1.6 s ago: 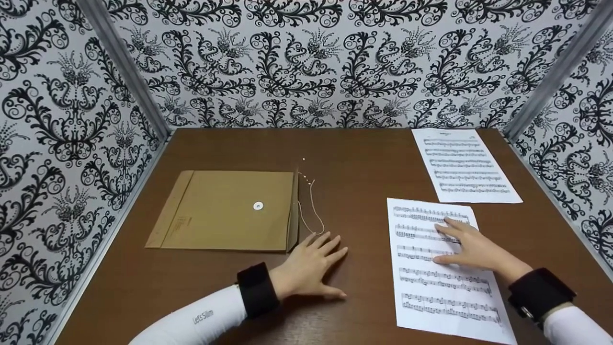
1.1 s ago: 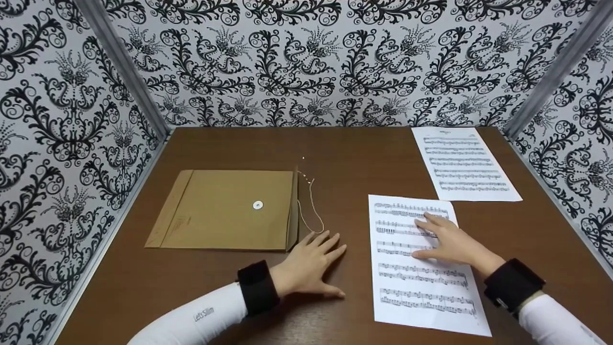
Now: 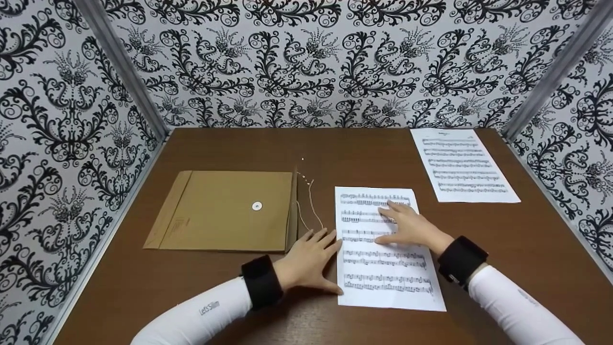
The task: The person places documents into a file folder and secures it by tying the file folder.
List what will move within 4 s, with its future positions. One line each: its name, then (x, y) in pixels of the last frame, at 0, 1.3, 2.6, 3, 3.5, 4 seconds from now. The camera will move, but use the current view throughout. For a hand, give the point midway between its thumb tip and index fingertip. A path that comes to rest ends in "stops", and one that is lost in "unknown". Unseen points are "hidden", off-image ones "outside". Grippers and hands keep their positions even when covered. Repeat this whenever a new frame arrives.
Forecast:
right hand: (379, 228) (399, 212) (416, 209) (414, 209) (404, 213) (404, 213)

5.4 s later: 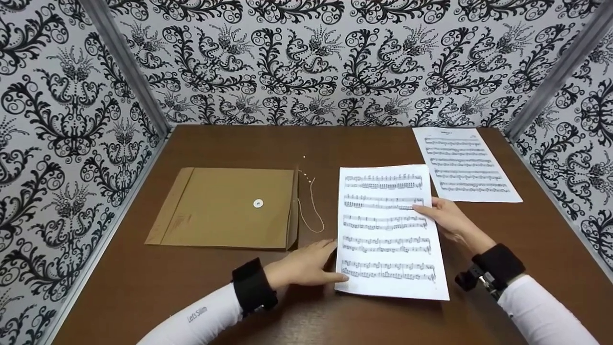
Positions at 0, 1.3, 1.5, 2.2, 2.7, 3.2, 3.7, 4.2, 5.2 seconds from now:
sheet music page: (388, 229) (378, 223) (377, 220) (369, 220) (360, 226) (352, 229) (351, 227) (350, 222) (350, 200)
left hand: (349, 262) (329, 240) (325, 236) (311, 227) (300, 227) (293, 226) (294, 222) (291, 212) (298, 200)

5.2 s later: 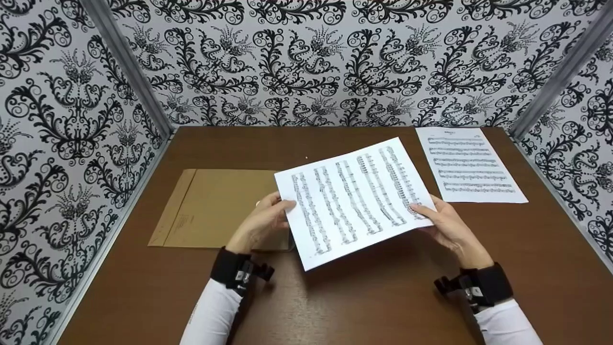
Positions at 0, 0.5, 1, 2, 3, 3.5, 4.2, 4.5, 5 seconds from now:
sheet music page: (352, 201) (349, 199) (346, 203) (350, 219) (358, 227) (355, 225) (356, 211) (356, 205) (354, 200)
left hand: (300, 202) (306, 202) (303, 201) (306, 211) (314, 216) (312, 215) (293, 200) (288, 201) (292, 209)
right hand: (412, 202) (406, 202) (401, 210) (405, 217) (398, 217) (393, 220) (392, 205) (391, 196) (388, 189)

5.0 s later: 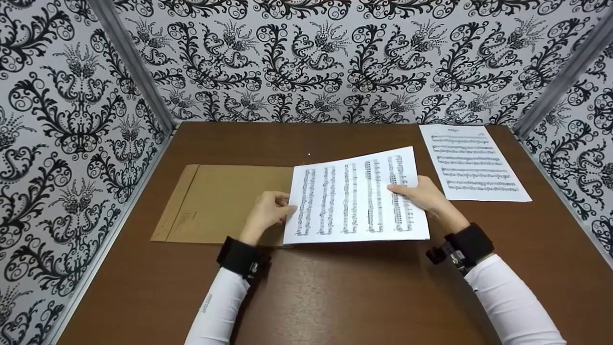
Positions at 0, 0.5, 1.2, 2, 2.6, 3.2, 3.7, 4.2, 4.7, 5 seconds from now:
sheet music page: (356, 197) (360, 199) (359, 201) (356, 197) (354, 193) (353, 189) (349, 193) (335, 199) (320, 201) (310, 201)
right hand: (391, 186) (394, 186) (392, 186) (387, 182) (387, 181) (389, 180) (384, 186) (374, 193) (359, 193) (348, 193)

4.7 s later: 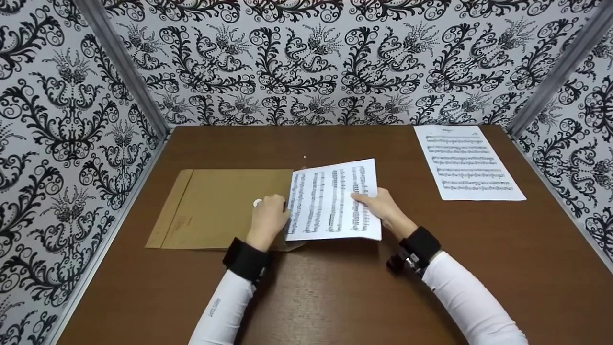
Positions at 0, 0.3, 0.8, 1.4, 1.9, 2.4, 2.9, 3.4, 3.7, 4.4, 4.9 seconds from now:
sheet music page: (316, 203) (306, 204) (298, 205) stops
right hand: (355, 195) (344, 195) (333, 194) (324, 195) (319, 195) (316, 195) (314, 194) (316, 193) (323, 194) (331, 202) (325, 204)

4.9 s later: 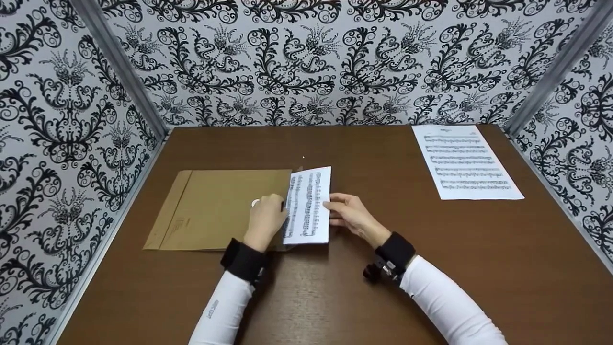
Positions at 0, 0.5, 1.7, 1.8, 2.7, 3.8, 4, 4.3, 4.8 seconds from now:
right hand: (324, 204) (317, 203) (310, 203) (310, 204) (308, 207) (295, 207) (293, 207) (292, 206) (288, 205)

